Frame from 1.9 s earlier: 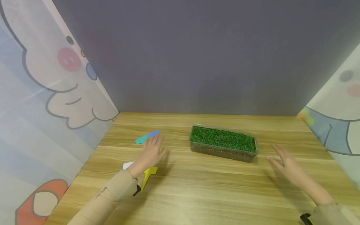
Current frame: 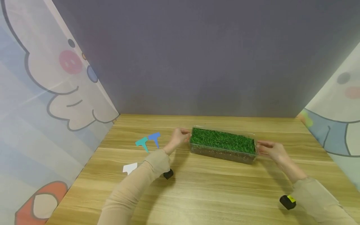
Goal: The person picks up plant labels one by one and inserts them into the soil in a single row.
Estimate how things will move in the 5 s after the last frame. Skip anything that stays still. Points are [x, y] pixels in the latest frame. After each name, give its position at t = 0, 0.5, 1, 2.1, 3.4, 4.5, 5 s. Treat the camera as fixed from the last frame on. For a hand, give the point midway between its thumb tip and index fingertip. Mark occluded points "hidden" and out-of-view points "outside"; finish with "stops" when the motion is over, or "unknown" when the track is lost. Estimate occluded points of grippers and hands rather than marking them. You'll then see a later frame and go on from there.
left hand: [190, 135] [190, 136] [190, 136] [190, 136] [188, 137] [173, 130] [172, 129]

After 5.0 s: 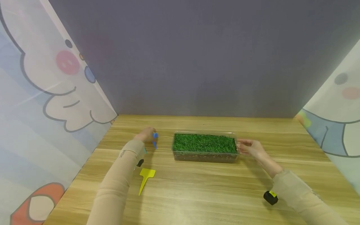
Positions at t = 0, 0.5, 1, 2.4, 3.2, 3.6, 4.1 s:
blue plant label: [155, 138] [155, 138] [155, 138] [155, 137] [157, 135] [159, 131] [165, 122]
left hand: [154, 137] [152, 140] [152, 139] [152, 133] [156, 132] [158, 126] [165, 118]

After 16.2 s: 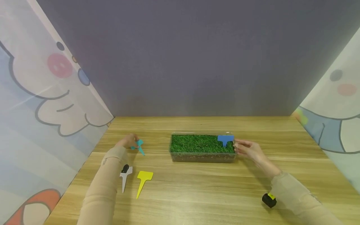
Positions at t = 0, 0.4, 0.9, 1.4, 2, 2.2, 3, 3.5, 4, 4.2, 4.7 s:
teal plant label: [139, 146] [139, 146] [139, 146] [139, 146] [139, 146] [139, 144] [143, 141] [146, 139] [150, 135] [152, 134] [160, 130]
left hand: [135, 147] [136, 148] [137, 148] [137, 148] [137, 147] [137, 144] [141, 138] [143, 135] [149, 131] [151, 129] [159, 126]

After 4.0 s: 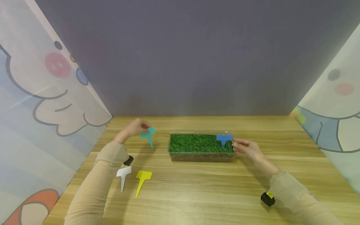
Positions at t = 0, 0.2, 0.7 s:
teal plant label: [148, 135] [151, 133] [158, 129]
left hand: [148, 131] [150, 129] [158, 125]

